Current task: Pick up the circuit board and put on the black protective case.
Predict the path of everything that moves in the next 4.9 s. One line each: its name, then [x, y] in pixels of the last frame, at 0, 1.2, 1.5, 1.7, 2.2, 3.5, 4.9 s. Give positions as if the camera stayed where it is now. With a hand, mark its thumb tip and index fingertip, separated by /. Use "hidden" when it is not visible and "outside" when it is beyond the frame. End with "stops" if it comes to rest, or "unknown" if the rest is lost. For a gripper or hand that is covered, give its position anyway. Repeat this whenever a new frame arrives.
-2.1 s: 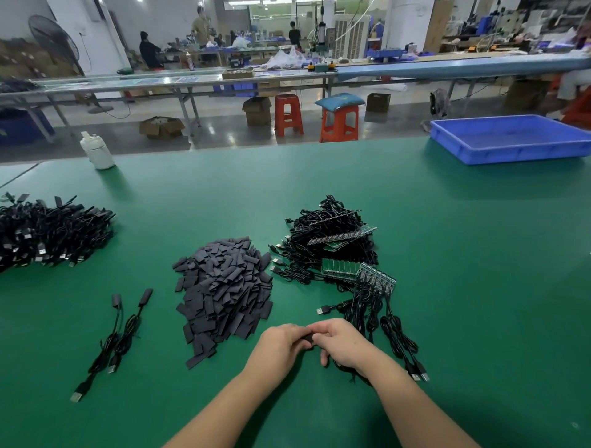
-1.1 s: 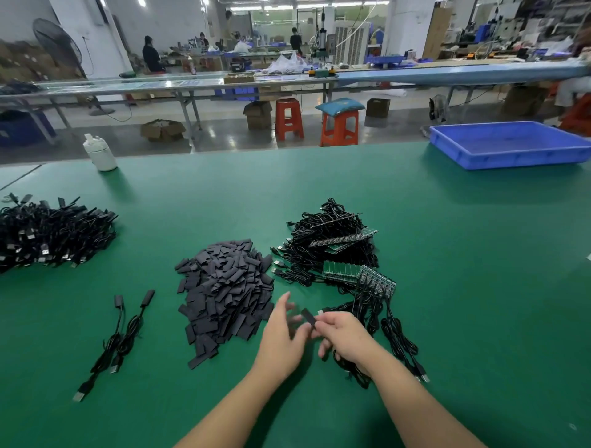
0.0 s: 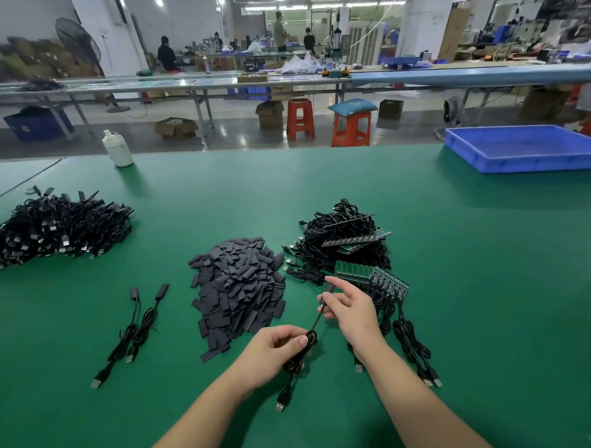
black USB cable with circuit board: [300, 356] [306, 346] [228, 333] [163, 301] hidden [161, 329] [161, 329]
black protective sleeve: [330, 288] [331, 299] [235, 282] [177, 271] [171, 285] stops
circuit board strip with attached cables: [388, 296] [388, 296] [388, 296] [379, 288] [377, 294] [376, 294] [382, 294]
black USB cable with circuit board: hidden hidden hidden hidden hidden [312, 305] [313, 323]
left hand: [308, 338]/[314, 338] [308, 353]/[310, 339] [240, 307]/[239, 291] [169, 305]/[163, 298] [194, 312]/[191, 303] [302, 254]/[308, 264] [277, 299]/[275, 302]
right hand: [324, 295]/[325, 277] [335, 290]/[332, 285] [356, 279]/[356, 267] [383, 279]/[386, 258] [380, 277]/[378, 278] [374, 266]/[369, 270] [317, 328]/[313, 324]

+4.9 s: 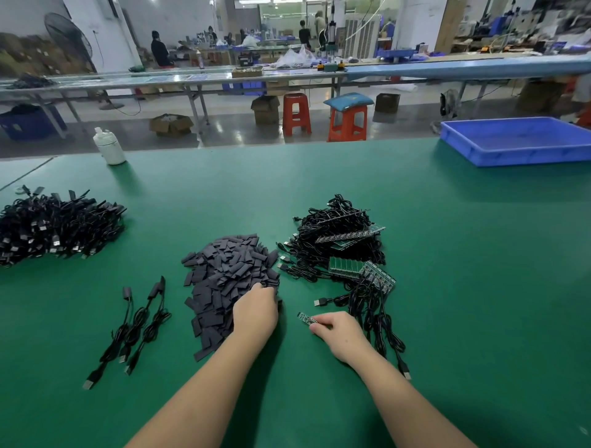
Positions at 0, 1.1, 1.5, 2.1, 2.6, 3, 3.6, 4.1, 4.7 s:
black USB cable with circuit board: [307, 320] [308, 328] [307, 332] [305, 333] [305, 331] [362, 372] [365, 375] [355, 369] [343, 363]
black protective sleeve: hidden [291, 329] [295, 329] [293, 330] [295, 330] [300, 329] [303, 327] [304, 329] [302, 297]
left hand: [270, 296]/[269, 299] [292, 329]/[295, 321] [293, 330]/[296, 322] [293, 332]/[294, 319] [296, 331]/[298, 319] [302, 326]/[309, 318] [306, 329]/[309, 322] [300, 334]/[306, 326] [293, 313]/[296, 302]
right hand: [311, 324]/[307, 321] [317, 326]/[310, 328] [317, 328]/[311, 339] [313, 330]/[304, 330] [311, 326]/[302, 327] [308, 327]/[300, 332] [312, 326]/[308, 308] [311, 324]/[301, 305] [307, 308]/[299, 310]

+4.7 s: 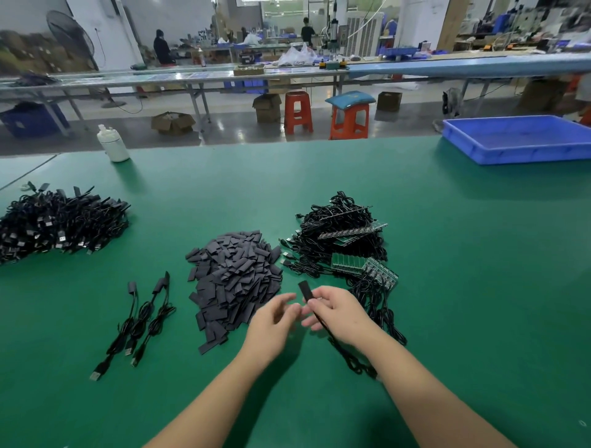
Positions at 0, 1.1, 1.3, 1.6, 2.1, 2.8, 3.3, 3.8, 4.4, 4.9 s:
circuit board strip with attached cables: [379, 285] [372, 278] [373, 278] [375, 277] [341, 277] [343, 282] [369, 279] [382, 285] stops
black USB cable with circuit board: [346, 354] [186, 332] [164, 311] [165, 312] [167, 320] stops
black protective sleeve: [306, 290] [193, 279] [177, 277] stops
black USB cable with circuit board: hidden hidden hidden hidden hidden [332, 309] [320, 292] [318, 286] [307, 319] [307, 326]
left hand: [297, 307]/[300, 296] [193, 296]/[190, 296] [166, 312]/[161, 315] [170, 314]/[155, 314] [325, 274]/[322, 261] [334, 265]/[330, 280] [317, 260]/[318, 264] [316, 274]/[319, 276] [270, 305]/[276, 303] [278, 306]/[275, 300]
right hand: [310, 303]/[302, 305] [380, 278]/[383, 269] [374, 283]/[386, 262] [378, 267]/[382, 263] [343, 263]/[338, 265] [339, 259]/[336, 263] [367, 259]/[364, 262] [317, 280]/[308, 280] [313, 324]/[310, 317] [315, 333]/[308, 324]

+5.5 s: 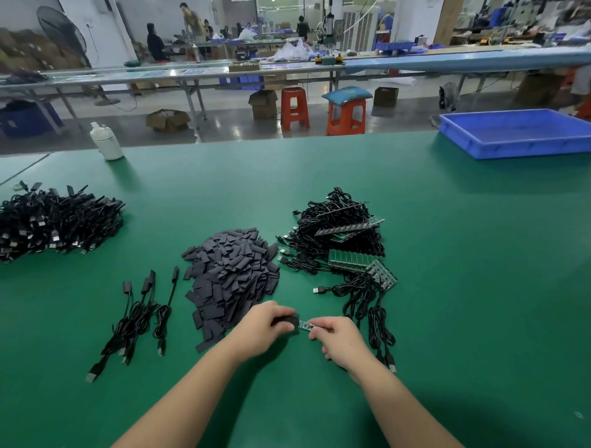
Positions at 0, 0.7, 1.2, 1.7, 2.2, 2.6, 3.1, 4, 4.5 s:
black USB cable with circuit board: [306, 325] [307, 325] [308, 326] [310, 332] [311, 330] [315, 333] [315, 335] [313, 321] [311, 318]
black protective sleeve: [289, 321] [292, 322] [293, 326] [299, 332] [302, 330] [305, 332] [311, 334] [304, 316] [304, 313]
left hand: [292, 323]/[296, 310] [292, 326]/[298, 314] [294, 331]/[300, 318] [302, 337]/[308, 327] [304, 330]/[309, 324] [307, 332]/[313, 326] [308, 334]/[314, 325] [304, 315]/[296, 316] [291, 345]/[298, 315]
right hand: [316, 331]/[307, 322] [318, 331]/[310, 322] [318, 332]/[310, 324] [314, 334]/[306, 328] [314, 332]/[306, 328] [317, 333]/[306, 331] [323, 335]/[310, 322] [314, 324]/[301, 324] [311, 318]/[299, 318]

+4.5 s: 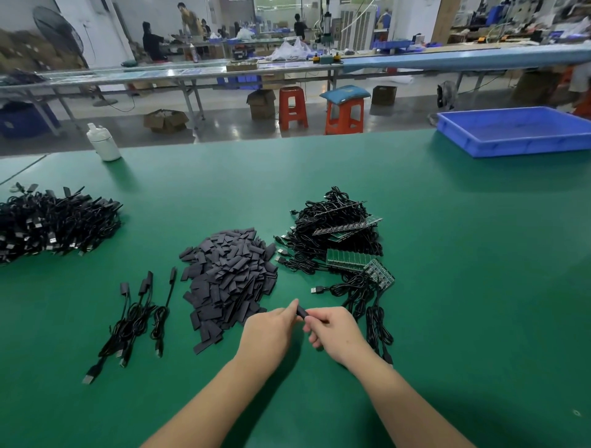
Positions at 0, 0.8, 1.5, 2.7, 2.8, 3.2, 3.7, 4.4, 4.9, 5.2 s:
circuit board strip with attached cables: [377, 281] [377, 281] [377, 281] [376, 277] [373, 274] [340, 276] [338, 277] [359, 268] stops
black USB cable with circuit board: [307, 319] [320, 317] [320, 330] hidden hidden [162, 309] stops
black protective sleeve: [302, 313] [323, 264] [330, 269] [163, 274] stops
black USB cable with circuit board: hidden hidden hidden hidden hidden hidden [331, 310] [328, 299] [334, 333] [328, 336]
left hand: [289, 345]/[296, 315] [327, 331]/[329, 321] [324, 336]/[331, 344] [182, 291]/[160, 297] [204, 277]/[197, 280] [333, 269]/[337, 271] [330, 267]/[319, 288] [316, 273]/[320, 273] [306, 287]/[312, 289] [289, 289]/[293, 293]
right hand: [309, 318]/[296, 318] [313, 264]/[304, 272] [323, 264]/[322, 280] [377, 270]/[383, 263] [371, 263]/[374, 259] [334, 257]/[331, 263] [335, 258]/[333, 268] [363, 258]/[364, 243] [305, 295]/[301, 304] [298, 302]/[292, 302]

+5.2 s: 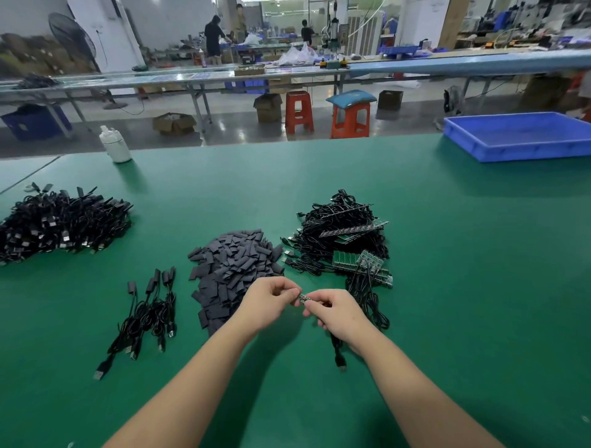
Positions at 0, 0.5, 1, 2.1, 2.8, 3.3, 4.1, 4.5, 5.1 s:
black USB cable with circuit board: [334, 336] [342, 362] [345, 365] [347, 362] [346, 361] [349, 362] [348, 364] [345, 366] [343, 367]
black protective sleeve: hidden hidden [232, 275] [296, 325] [293, 316] [298, 317] [310, 326] [308, 327] [306, 329]
left hand: [296, 289]/[301, 293] [243, 287]/[231, 279] [230, 274]/[232, 277] [316, 335]/[310, 327] [296, 320]/[296, 309] [299, 322]/[300, 311] [313, 327]/[319, 320] [310, 329]/[314, 325] [308, 328]/[314, 324]
right hand: [305, 302]/[299, 302] [317, 325]/[312, 329] [318, 326]/[311, 318] [317, 322]/[314, 313] [319, 322]/[314, 315] [318, 324]/[313, 318] [318, 327]/[311, 323] [319, 331]/[306, 328] [317, 330]/[306, 332]

